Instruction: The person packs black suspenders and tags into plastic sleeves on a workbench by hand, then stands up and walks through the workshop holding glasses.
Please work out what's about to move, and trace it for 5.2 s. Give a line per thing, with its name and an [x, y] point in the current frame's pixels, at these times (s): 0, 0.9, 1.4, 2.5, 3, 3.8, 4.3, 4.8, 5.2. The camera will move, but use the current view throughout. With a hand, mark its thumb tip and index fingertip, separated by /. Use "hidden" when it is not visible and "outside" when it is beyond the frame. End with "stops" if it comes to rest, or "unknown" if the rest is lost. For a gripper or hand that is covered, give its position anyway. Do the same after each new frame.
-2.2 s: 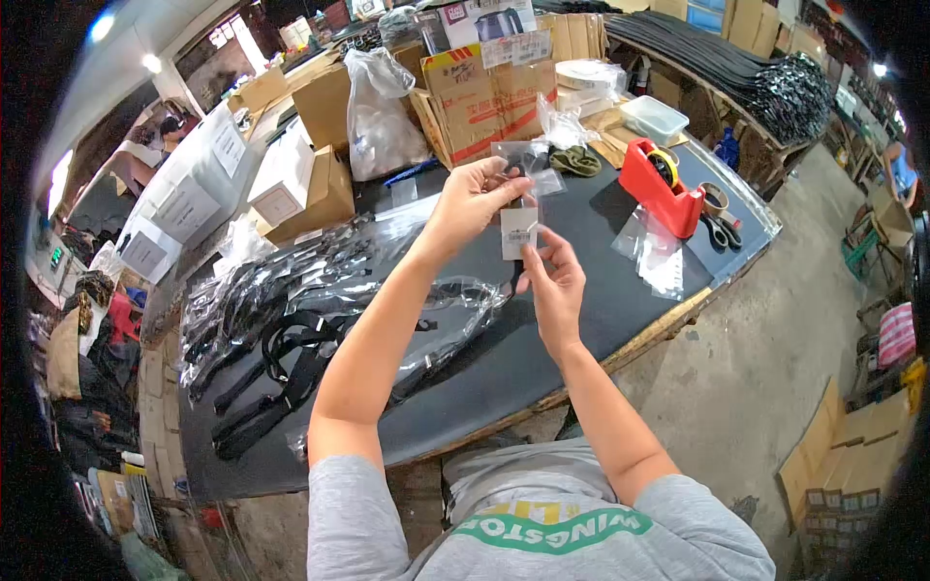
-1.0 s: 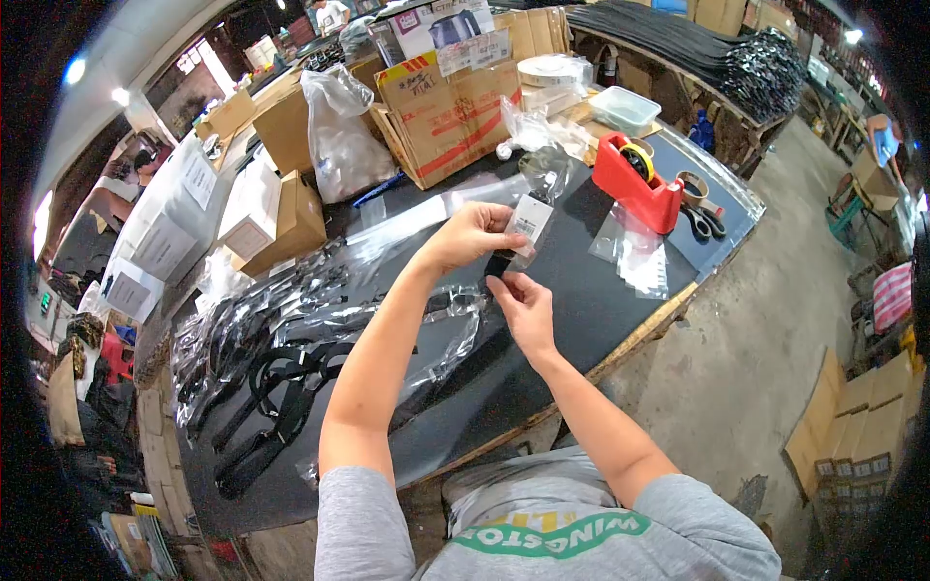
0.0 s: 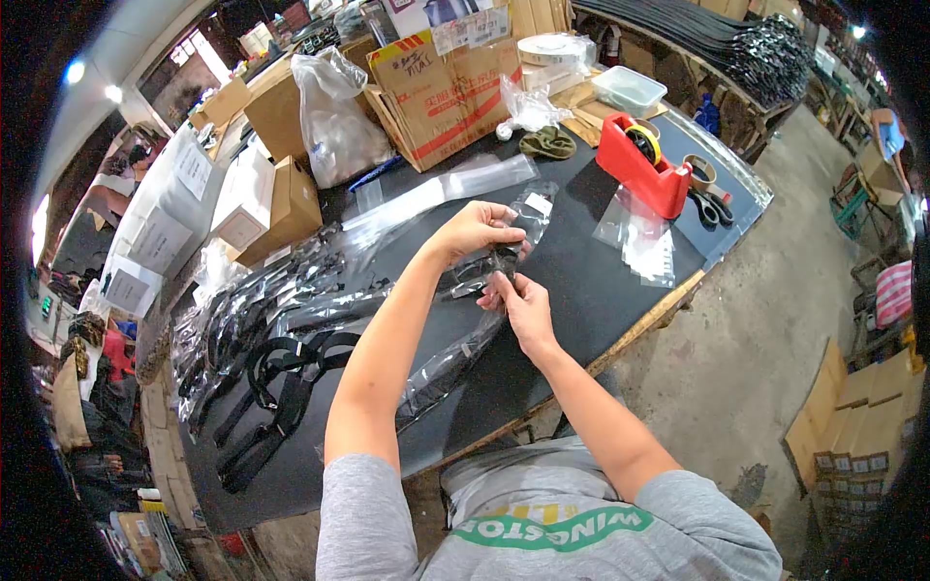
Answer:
black suspenders in clear plastic sleeves with tag: [500, 267] [507, 265] [508, 264] [511, 265] [523, 266] [523, 271] [526, 266] [525, 276] [525, 262]
left hand: [522, 233]/[526, 229] [512, 226]/[510, 240] [499, 240]/[497, 232] [511, 247]/[522, 246] [515, 253]/[529, 244] [516, 262]/[522, 249] [519, 260]/[537, 236] [524, 273]/[538, 258] [511, 249]/[525, 234]
right hand: [497, 272]/[489, 285] [511, 273]/[500, 289] [512, 271]/[501, 287] [512, 277]/[503, 289] [517, 274]/[507, 284] stops

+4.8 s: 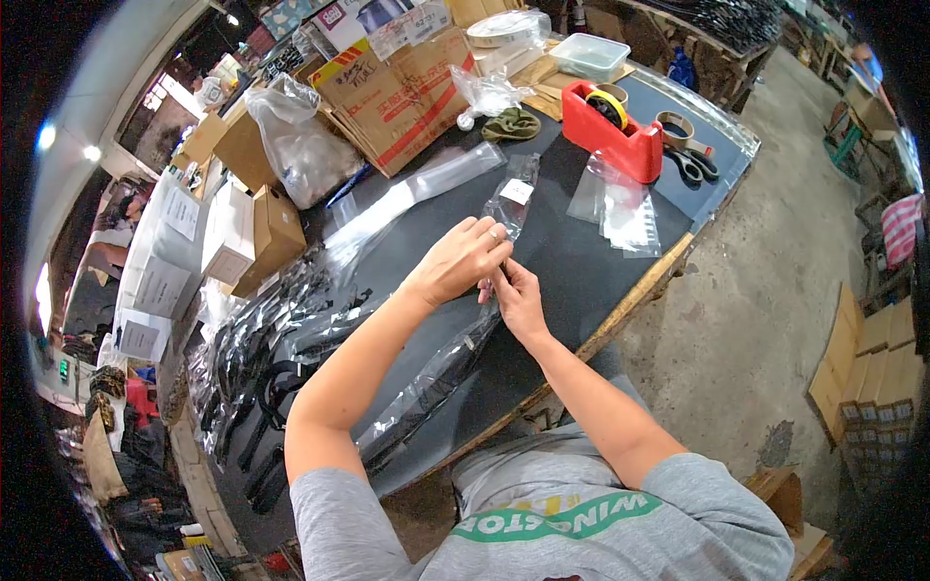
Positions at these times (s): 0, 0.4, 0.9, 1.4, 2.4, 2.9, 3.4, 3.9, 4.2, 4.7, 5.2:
left hand: [493, 266]/[503, 249] [475, 244]/[485, 227] [479, 246]/[491, 232] [473, 248]/[477, 238] [469, 245]/[467, 242] [455, 231]/[458, 227] [496, 243]/[495, 231] [486, 259]/[492, 242] [483, 257]/[487, 226] [472, 270]/[479, 245] [472, 254]/[474, 248]
right hand: [490, 264]/[483, 275] [490, 262]/[487, 279] [489, 263]/[486, 277] [490, 262]/[486, 280] [490, 263]/[487, 278] [487, 264]/[484, 280] [494, 263]/[486, 276] [496, 258]/[488, 266] stops

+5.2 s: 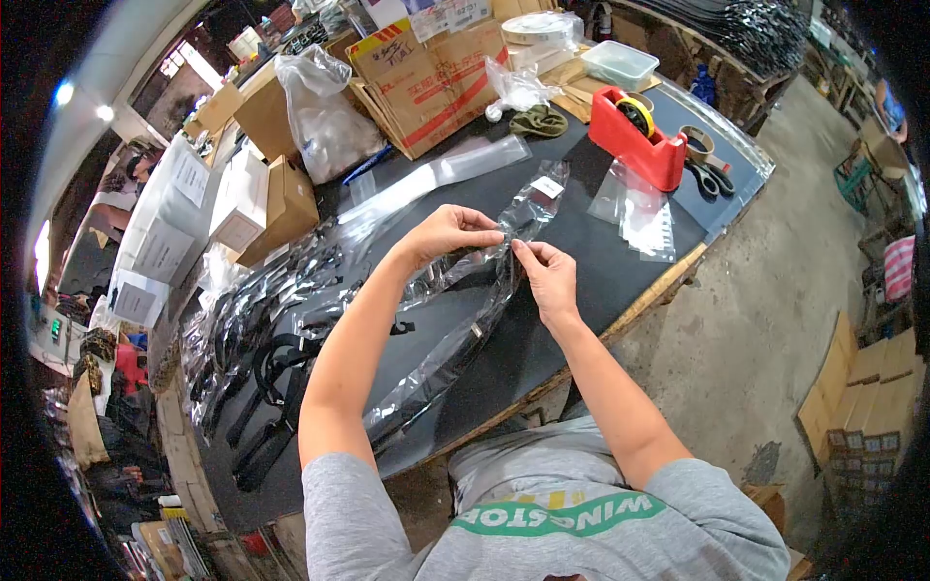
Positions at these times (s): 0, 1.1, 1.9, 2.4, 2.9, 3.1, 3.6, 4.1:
piece of clear tape: hidden hidden hidden [677, 136] [681, 146] [680, 150] [674, 174] [527, 208]
right hand: [517, 243]/[512, 249] [515, 245]/[510, 254] [670, 134]/[675, 141] [687, 133]/[683, 138] [690, 147]/[688, 148] [686, 151]/[685, 156] [674, 175]/[670, 176] [532, 250]/[531, 203]

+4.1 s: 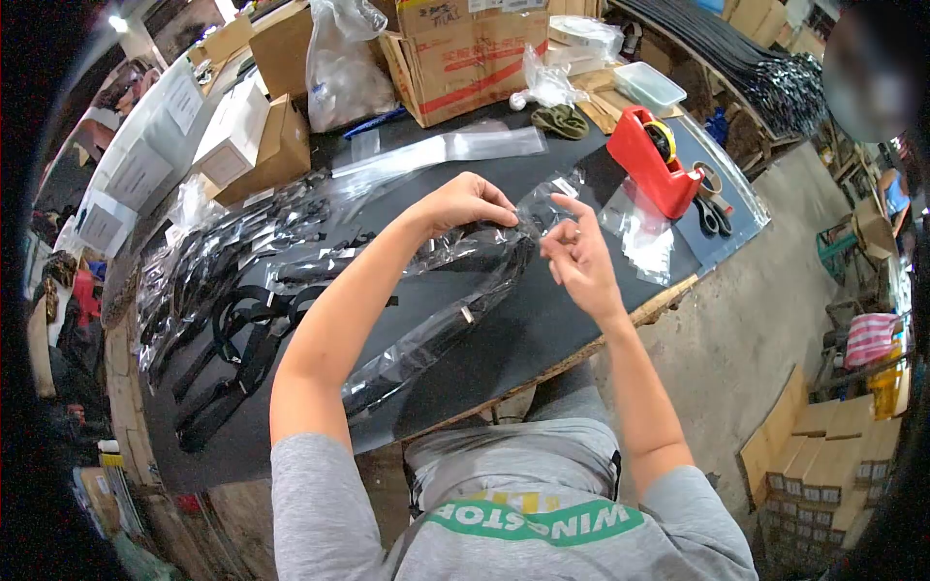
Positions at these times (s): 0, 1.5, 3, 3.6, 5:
black suspenders in clear plastic sleeves with tag: [519, 244] [511, 244] [520, 236] [517, 232] [484, 298]
piece of clear tape: [552, 203] [538, 215] [538, 223] hidden hidden
left hand: [511, 220]/[512, 220] [512, 225]/[512, 224] [510, 217]/[506, 217] [506, 217]/[499, 219] [486, 272]/[495, 263]
right hand: [549, 246]/[557, 200] [525, 233]/[544, 217] [529, 234]/[554, 227] [576, 184]/[544, 179] [498, 225]/[513, 223]

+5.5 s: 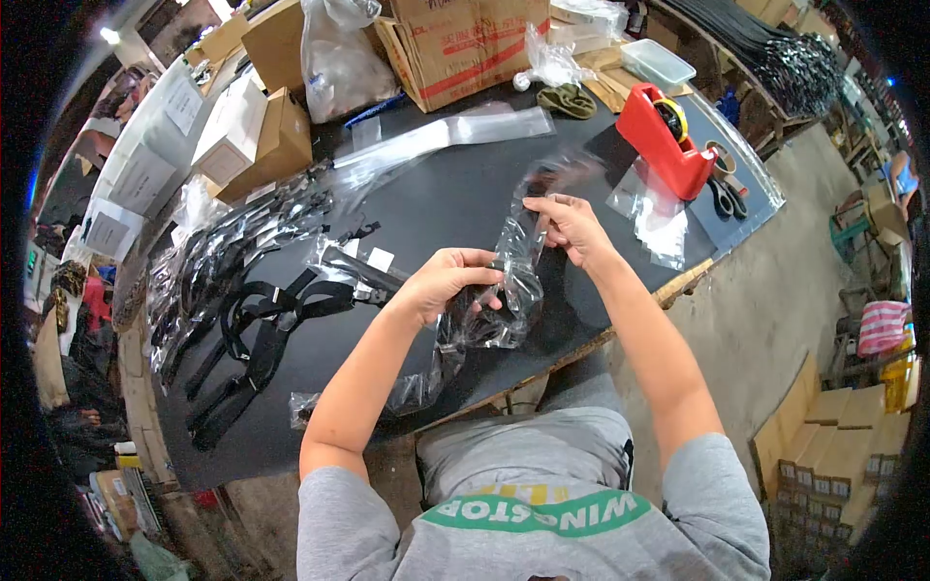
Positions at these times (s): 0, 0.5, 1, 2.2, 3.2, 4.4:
left hand: [501, 275]/[508, 270] [504, 275]/[509, 265] [503, 277]/[508, 264] [507, 274]/[506, 258] [498, 252]/[498, 247] [490, 253]/[490, 248]
right hand: [530, 198]/[540, 211] [528, 263]/[534, 251] [525, 271]/[526, 260] [522, 262]/[526, 255] [538, 264]/[538, 255] [722, 150]/[718, 155]

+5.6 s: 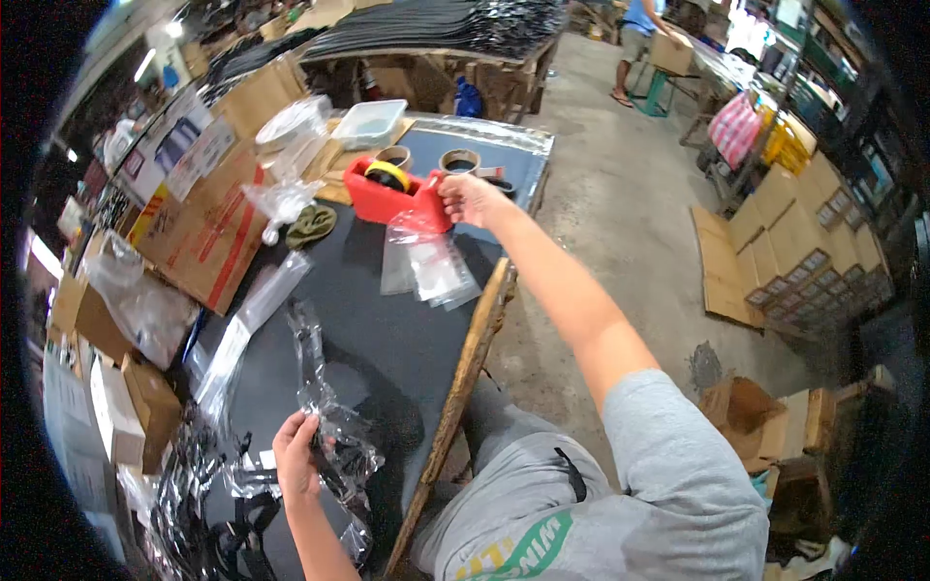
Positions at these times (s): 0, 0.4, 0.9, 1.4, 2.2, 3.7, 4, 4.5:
piece of clear tape: [434, 182] [435, 212] [367, 311] [334, 336] [291, 370] [303, 374] [309, 371] [325, 365]
right hand: [438, 185]/[447, 192] [438, 214]/[439, 216] [400, 327]/[376, 315] [363, 369]/[360, 355] [329, 406]/[296, 369] [328, 404]/[308, 371] [331, 403]/[315, 367] [334, 396]/[329, 350]

